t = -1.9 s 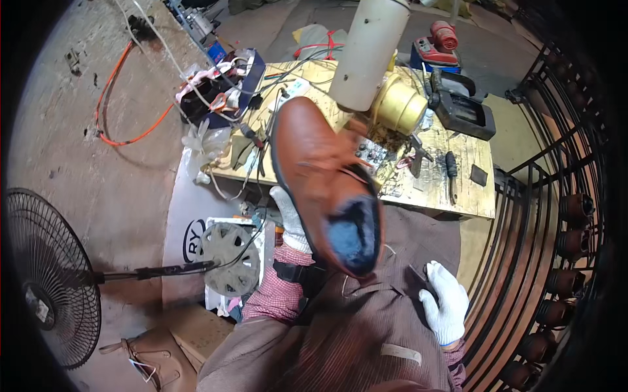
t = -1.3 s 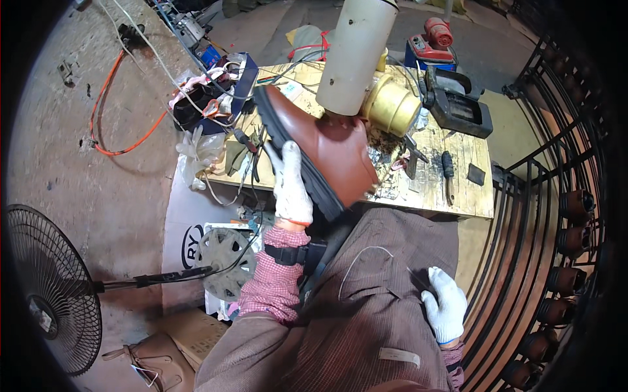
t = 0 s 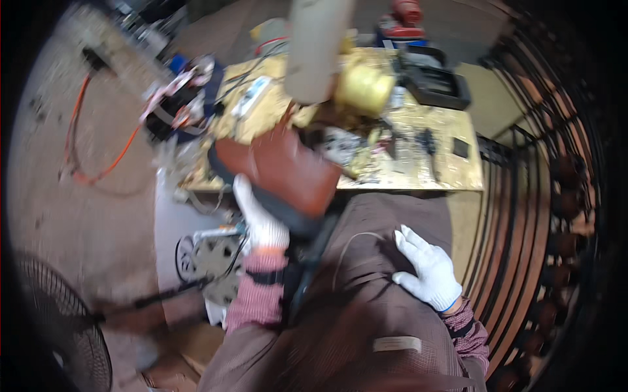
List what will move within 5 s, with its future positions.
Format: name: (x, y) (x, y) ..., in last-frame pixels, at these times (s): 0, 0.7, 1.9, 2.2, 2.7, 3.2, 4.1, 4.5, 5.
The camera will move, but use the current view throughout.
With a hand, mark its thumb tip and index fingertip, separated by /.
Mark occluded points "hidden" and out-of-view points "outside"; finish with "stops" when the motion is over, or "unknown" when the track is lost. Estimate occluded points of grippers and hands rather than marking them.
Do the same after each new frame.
brown leather boot: (278, 176) (597, 156) hidden hidden hidden hidden hidden hidden hidden
brown leather boot: hidden hidden (315, 200) (292, 162) (312, 187) (292, 145) (263, 144) (255, 127) (308, 203)
left hand: (236, 179)/(260, 158) (384, 202)/(388, 195) (293, 206)/(318, 197) (278, 176)/(296, 165) (268, 190)/(313, 173) (256, 150)/(242, 148) (257, 146)/(219, 158) (221, 132)/(228, 133) (272, 207)/(306, 183)
right hand: (399, 276)/(397, 242) (586, 173)/(594, 173) (393, 292)/(395, 258) (411, 280)/(420, 251) (407, 271)/(410, 246) (417, 272)/(423, 247) (357, 238)/(359, 236) (408, 258)/(407, 241) (330, 201)/(323, 174)

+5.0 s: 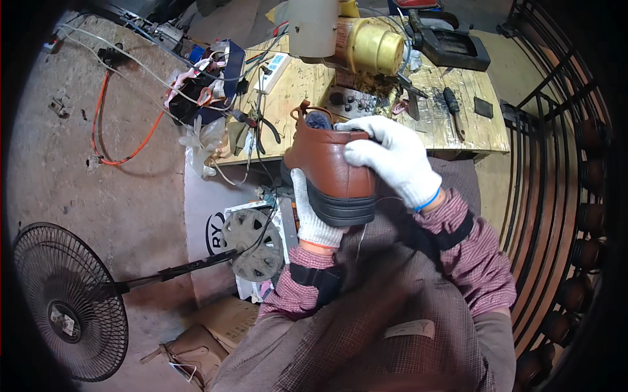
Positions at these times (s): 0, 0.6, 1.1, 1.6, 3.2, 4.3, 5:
brown leather boot: (332, 165) (284, 122) (325, 162) (324, 161) (334, 187) hidden hidden
cloth-wrapped polishing tool with wooden handle: (453, 110) (453, 111) (389, 173) (383, 186) (452, 114) stops
left hand: (295, 169)/(328, 144) (247, 142)/(275, 125) (286, 169)/(318, 152) (289, 170)/(321, 150) (332, 185)/(347, 180) (470, 183)/(482, 169) (415, 174)/(444, 172)
right hand: (348, 156)/(342, 131) (458, 133)/(466, 110) (424, 194)/(410, 175) (414, 207)/(400, 192) (448, 237)/(455, 202) unknown

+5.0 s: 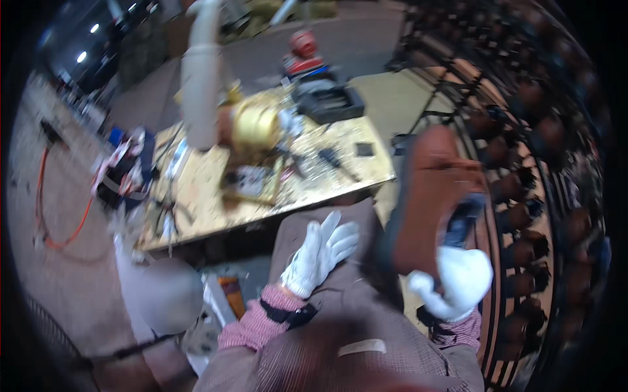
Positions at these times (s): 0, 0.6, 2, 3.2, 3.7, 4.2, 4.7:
brown leather boot: (432, 206) (239, 204) (187, 154) (576, 190) (573, 190) hidden hidden
brown leather boot: (593, 233) (593, 233) (593, 233) (593, 233) (586, 231) (261, 226) (225, 189)
left hand: (311, 222)/(340, 214) (228, 218)/(244, 206) (169, 145)/(147, 156) (321, 199)/(346, 192) (297, 215)/(326, 207) (242, 239)/(264, 227) (203, 212)/(220, 199)
right hand: (410, 279)/(423, 261) (349, 283)/(346, 255) (361, 253)/(356, 230) (565, 193)/(572, 197) (559, 222)/(564, 233) (336, 297)/(312, 273) (364, 278)/(357, 252)

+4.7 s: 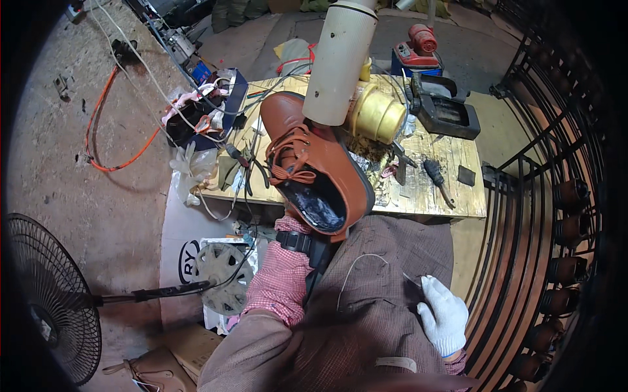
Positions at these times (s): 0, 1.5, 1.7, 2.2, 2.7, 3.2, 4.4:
brown leather boot: (316, 167) (297, 131) (298, 165) (287, 153) (302, 197) (328, 238) hidden
left hand: (282, 180)/(304, 172) (279, 113)/(250, 129) (276, 155)/(257, 144) (261, 149)/(248, 154) (263, 198)/(296, 176) (322, 229)/(349, 228) (431, 235)/(448, 233)
right hand: (421, 307)/(427, 280) (434, 246)/(431, 217) (376, 222)/(360, 192) (406, 291)/(403, 285) (424, 288)/(426, 270) (399, 310)/(398, 281) unknown

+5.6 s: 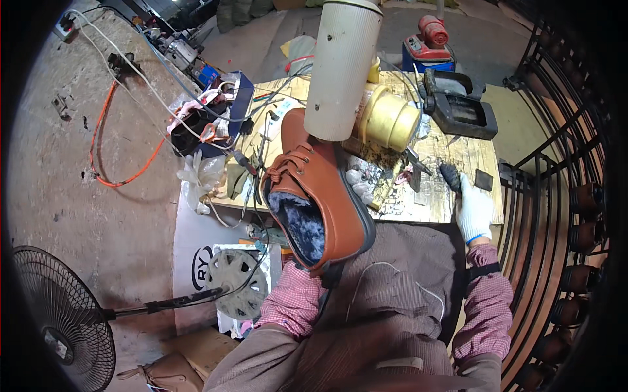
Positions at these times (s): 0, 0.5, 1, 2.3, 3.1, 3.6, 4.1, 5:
brown leather boot: (316, 196) (308, 205) (317, 220) (315, 217) (303, 216) (319, 223) (310, 222) (294, 224)
cloth-wrapped polishing tool with wooden handle: (454, 184) (366, 249) (391, 263) (372, 250) (384, 243) (378, 261) (432, 214) (432, 209)
left hand: (304, 187)/(324, 173) (265, 215)/(297, 192) (274, 230)/(302, 206) (275, 222)/(305, 198) (268, 223)/(296, 200) (278, 230)/(311, 207) (272, 227)/(298, 207) (258, 233)/(288, 213)
right hand: (464, 199)/(465, 178) (386, 273)/(384, 272) (398, 283)/(397, 290) (385, 270)/(373, 288) (389, 269)/(378, 273) (400, 277)/(405, 277) (434, 237)/(440, 232) (436, 241)/(425, 224)

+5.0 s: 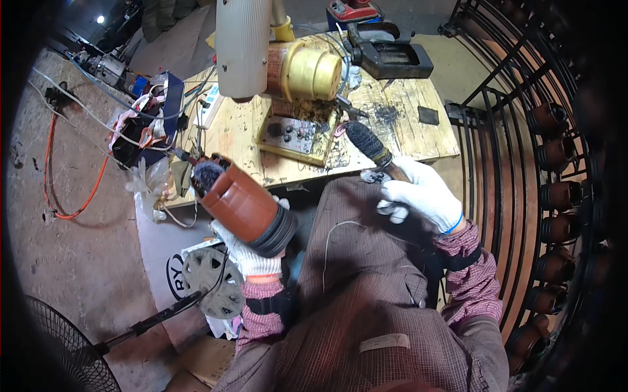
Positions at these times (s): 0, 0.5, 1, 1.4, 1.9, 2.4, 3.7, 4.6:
brown leather boot: (243, 206) (253, 239) (285, 219) (295, 208) (287, 216) (283, 215) (229, 170) (222, 139)
cloth-wrapped polishing tool with wooden handle: (377, 153) (410, 58) (406, 60) (326, 222) (338, 236) (329, 237) (398, 118) (391, 132)
left hand: (211, 224)/(235, 197) (244, 247)/(234, 230) (275, 236)/(294, 218) (267, 232)/(288, 201) (256, 233)/(281, 204) (253, 232)/(281, 202) (235, 188)/(203, 186) (225, 168)/(205, 170)
right hand: (388, 182)/(373, 169) (413, 63)/(421, 63) (410, 61)/(419, 70) (350, 233)/(356, 215) (353, 245)/(358, 226) (349, 251)/(354, 240) (402, 140)/(403, 119) (291, 189)/(257, 170)

